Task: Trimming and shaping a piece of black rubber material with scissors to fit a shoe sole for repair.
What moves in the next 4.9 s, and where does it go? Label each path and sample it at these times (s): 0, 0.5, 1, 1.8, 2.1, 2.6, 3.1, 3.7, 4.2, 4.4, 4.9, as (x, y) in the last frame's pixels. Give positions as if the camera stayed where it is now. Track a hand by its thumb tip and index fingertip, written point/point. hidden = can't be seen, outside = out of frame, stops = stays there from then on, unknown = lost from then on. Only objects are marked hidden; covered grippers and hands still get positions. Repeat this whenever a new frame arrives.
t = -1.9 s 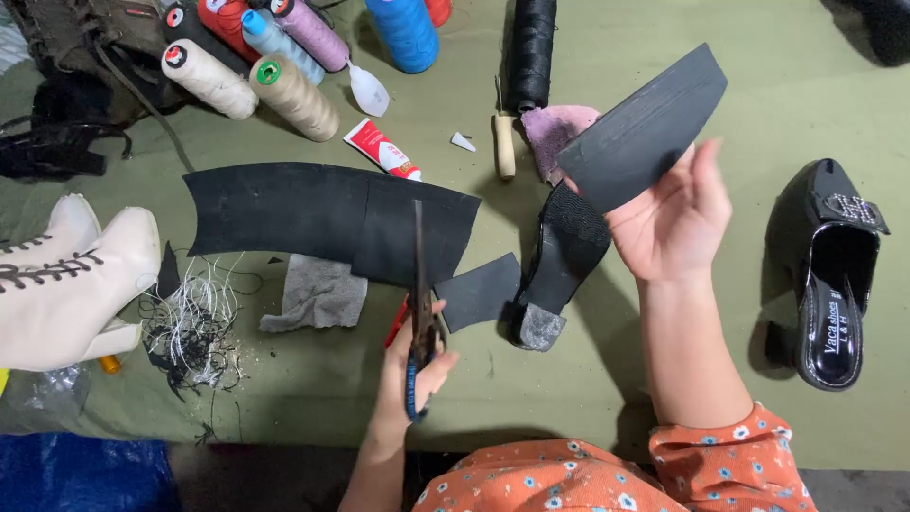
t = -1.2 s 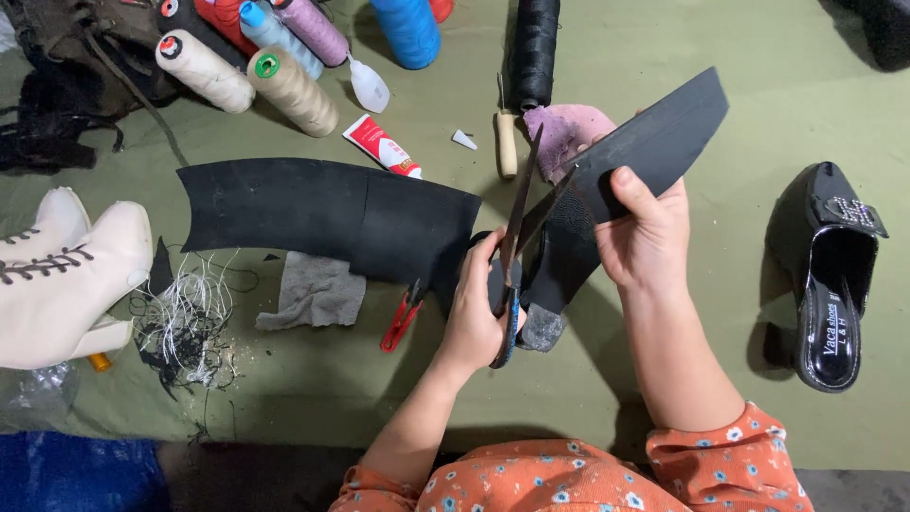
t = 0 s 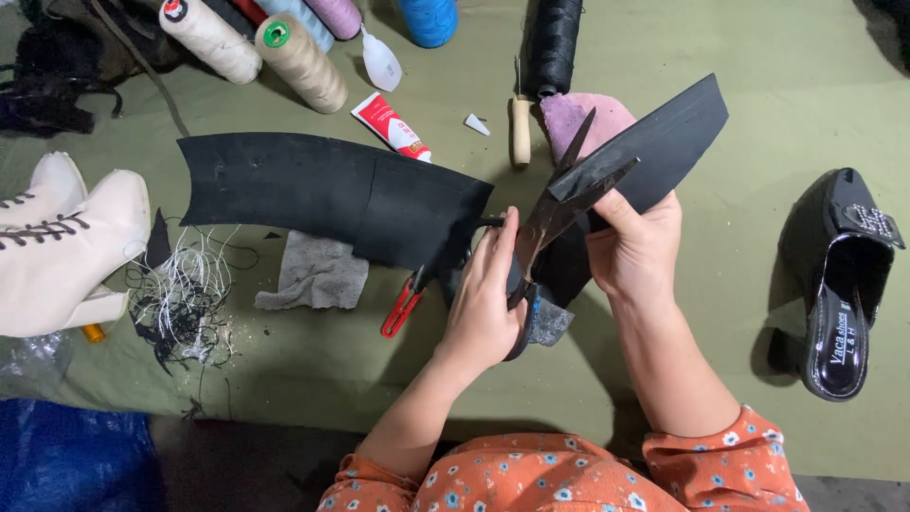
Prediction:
large scissors with black handles: (529, 247) (526, 246) (526, 245) (524, 245) (517, 246) (518, 248) (513, 250) (515, 251) (513, 253) (512, 257) (515, 250)
black rubber sole piece: (647, 151) (646, 154) (650, 155) (649, 160) (632, 167) (634, 169) (622, 174) (620, 176) stops
left hand: (517, 297)/(513, 207) (509, 290)/(516, 208) (502, 293)/(516, 223) (501, 295)/(515, 221) (497, 299)/(500, 212) (494, 299)/(507, 228) (494, 297)/(502, 222) (496, 293)/(496, 213) (495, 294)/(501, 220) stops
right hand: (588, 184)/(617, 164) (587, 182)/(613, 164) (589, 182)/(614, 167) (577, 190)/(603, 174) (556, 198)/(582, 184) (560, 201)/(583, 185) (550, 208)/(571, 190) (557, 202)/(577, 183) (560, 203)/(580, 184) (556, 208)/(576, 187) (555, 206)/(575, 190)

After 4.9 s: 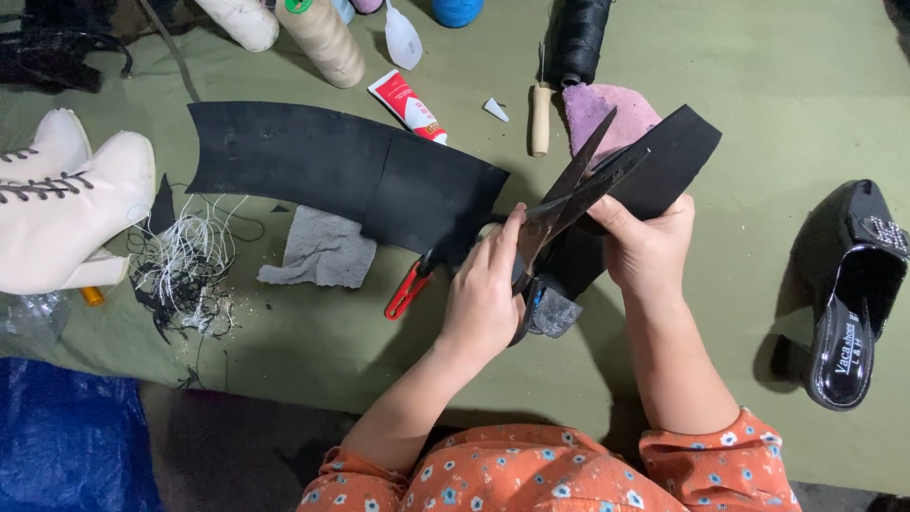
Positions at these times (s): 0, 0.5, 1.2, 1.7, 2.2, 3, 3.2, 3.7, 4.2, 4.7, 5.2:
large scissors with black handles: (533, 236) (529, 241) (542, 230) (545, 232) (495, 236) (464, 237) (474, 239) (521, 238) (523, 235) (522, 239) (525, 253)
black rubber sole piece: (643, 174) (635, 162) (650, 162) (652, 164) (650, 160) (626, 162) (618, 169) (604, 180) (602, 187) (599, 193) (595, 192)
left hand: (506, 280)/(522, 203) (514, 290)/(525, 205) (525, 290)/(529, 197) (518, 281)/(536, 197) (506, 286)/(512, 215) (465, 282)/(462, 200) (470, 283)/(471, 201) (501, 302)/(503, 209) (496, 288)/(506, 209) (494, 281)/(508, 213) (502, 311)/(531, 242)
right hand: (577, 195)/(599, 179) (588, 184)/(602, 176) (592, 186)/(609, 170) (593, 188)/(612, 173) (610, 182)/(635, 163) (679, 151)/(643, 132) (611, 176)/(623, 155) (581, 193)/(602, 175) (572, 203)/(596, 185) (567, 208)/(592, 189) (592, 191)/(597, 185)

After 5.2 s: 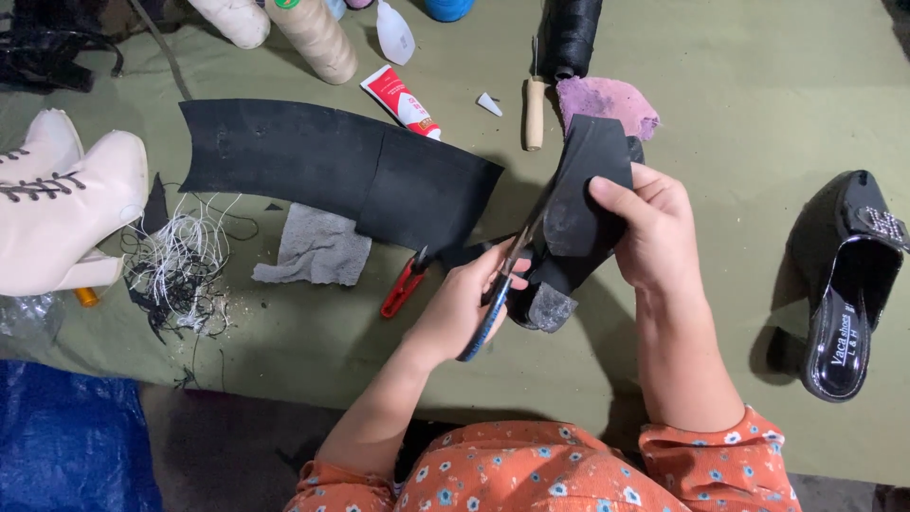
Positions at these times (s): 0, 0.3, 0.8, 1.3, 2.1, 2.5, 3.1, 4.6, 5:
black rubber sole piece: (587, 186) (584, 185) (584, 196) (586, 195) (583, 196) (582, 198) (583, 196) (570, 216) (573, 221)
left hand: (496, 307)/(524, 237) (486, 293)/(498, 209) (490, 286)/(499, 207) (488, 283)/(500, 210) (489, 280)/(502, 206) (483, 288)/(496, 204) (484, 283)/(501, 217) (481, 298)/(494, 223) (490, 288)/(503, 214)
right hand: (583, 185)/(589, 179) (593, 184)/(590, 180) (573, 200)/(579, 191) (578, 195)/(583, 191) (572, 199)/(581, 194) (566, 196)/(575, 196) (572, 194)/(580, 194) (584, 200)/(589, 207) (584, 190)/(585, 198)

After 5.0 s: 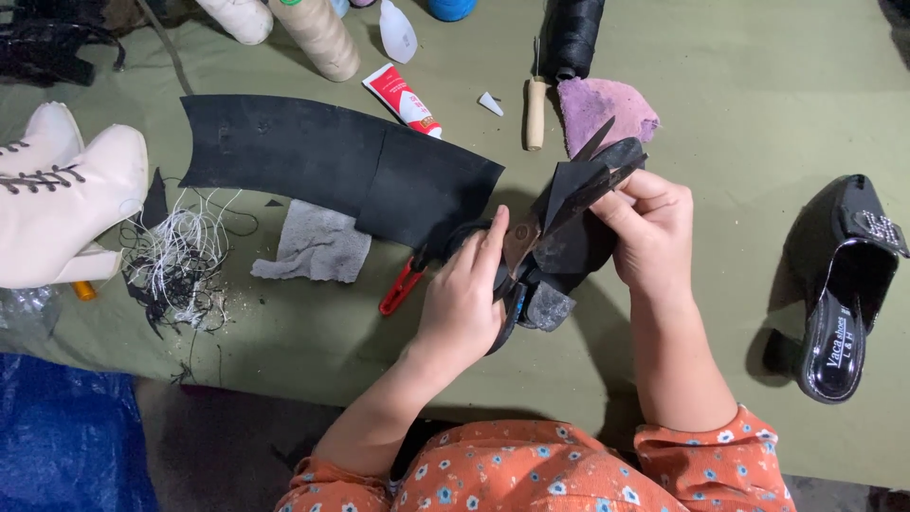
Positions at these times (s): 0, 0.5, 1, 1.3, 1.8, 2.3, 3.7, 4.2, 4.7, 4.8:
large scissors with black handles: (520, 238) (516, 241) (516, 239) (517, 240) (509, 241) (510, 246) (513, 256) (514, 255) (513, 256) (507, 248)
black rubber sole piece: (574, 219) (571, 214) (566, 221) (566, 226) (566, 225) (563, 240) (597, 275) (610, 275) (615, 271) (613, 260)
left hand: (490, 286)/(505, 211) (485, 292)/(501, 225) (489, 297)/(499, 217) (490, 291)/(502, 216) (474, 289)/(492, 221) (475, 288)/(494, 217) (469, 286)/(501, 227) (473, 286)/(502, 224) (470, 295)/(501, 230) (467, 298)/(494, 228)
right hand: (585, 188)/(587, 196) (582, 192)/(583, 200) (569, 195)/(566, 196) (572, 198)/(569, 198) (571, 197)/(567, 189) (566, 211)/(561, 208) (571, 243)/(563, 236) (574, 237)/(569, 233) (576, 229)/(574, 229) (588, 218)/(586, 217)

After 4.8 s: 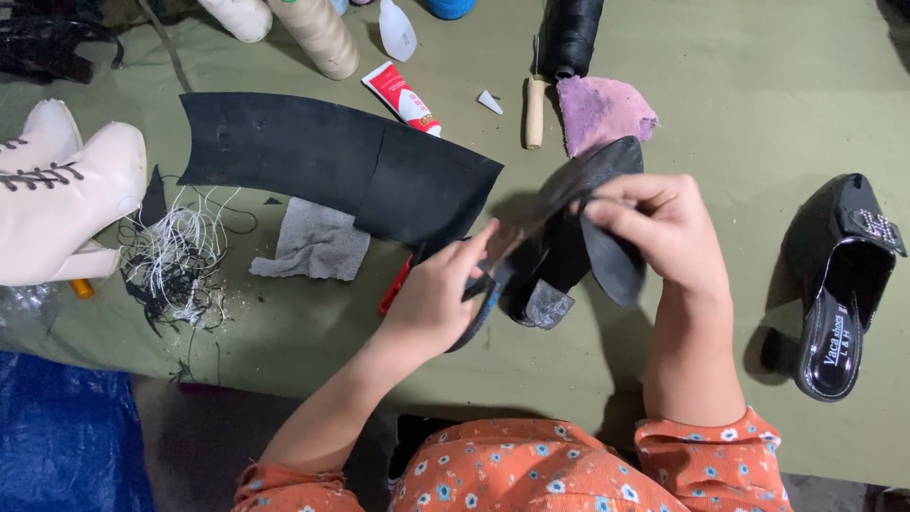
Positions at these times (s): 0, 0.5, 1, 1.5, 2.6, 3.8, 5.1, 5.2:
large scissors with black handles: (506, 245) (405, 244) (412, 265) (413, 281) stops
black rubber sole piece: (611, 256) (589, 187) (606, 174) (648, 140) (604, 196) (622, 229) stops
black heeled shoe with worn sole: (572, 235) (572, 235) (572, 235) (572, 235) (580, 250) (590, 264) stops
left hand: (466, 294)/(493, 225) (397, 291)/(378, 223) (406, 305)/(380, 250) (430, 247)/(423, 207) (565, 235)/(565, 184) (590, 285)/(595, 245) (586, 282)/(579, 222) (585, 280)/(573, 216)
right hand: (587, 214)/(585, 213) (625, 164)/(627, 128) (657, 156)/(660, 99) (705, 121)/(724, 54) (646, 206)/(648, 151) (673, 236)/(675, 168) (648, 240)/(653, 175) (647, 238)/(656, 175)

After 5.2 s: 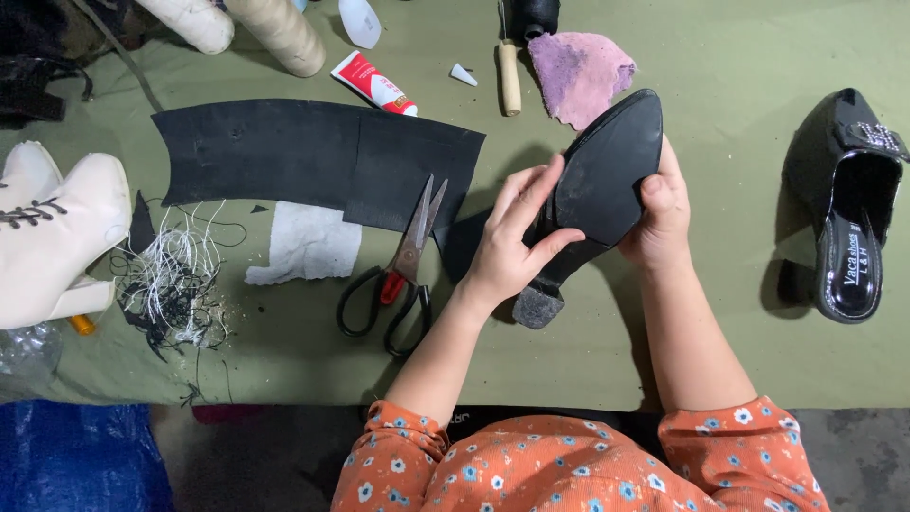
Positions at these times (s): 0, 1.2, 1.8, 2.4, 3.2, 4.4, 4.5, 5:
left hand: (582, 232)/(560, 164) (581, 237)/(560, 168) (581, 243)/(564, 180) (581, 248)/(563, 185) (581, 243)/(581, 202) (552, 231)/(563, 199) (527, 213)/(536, 178) (564, 216)/(582, 198)
right hand: (641, 179)/(640, 116) (629, 182)/(634, 114) (631, 201)/(683, 106) (651, 202)/(678, 130) (669, 201)/(669, 114) (652, 170)/(680, 101) (654, 167)/(681, 102) (647, 155)/(653, 105)

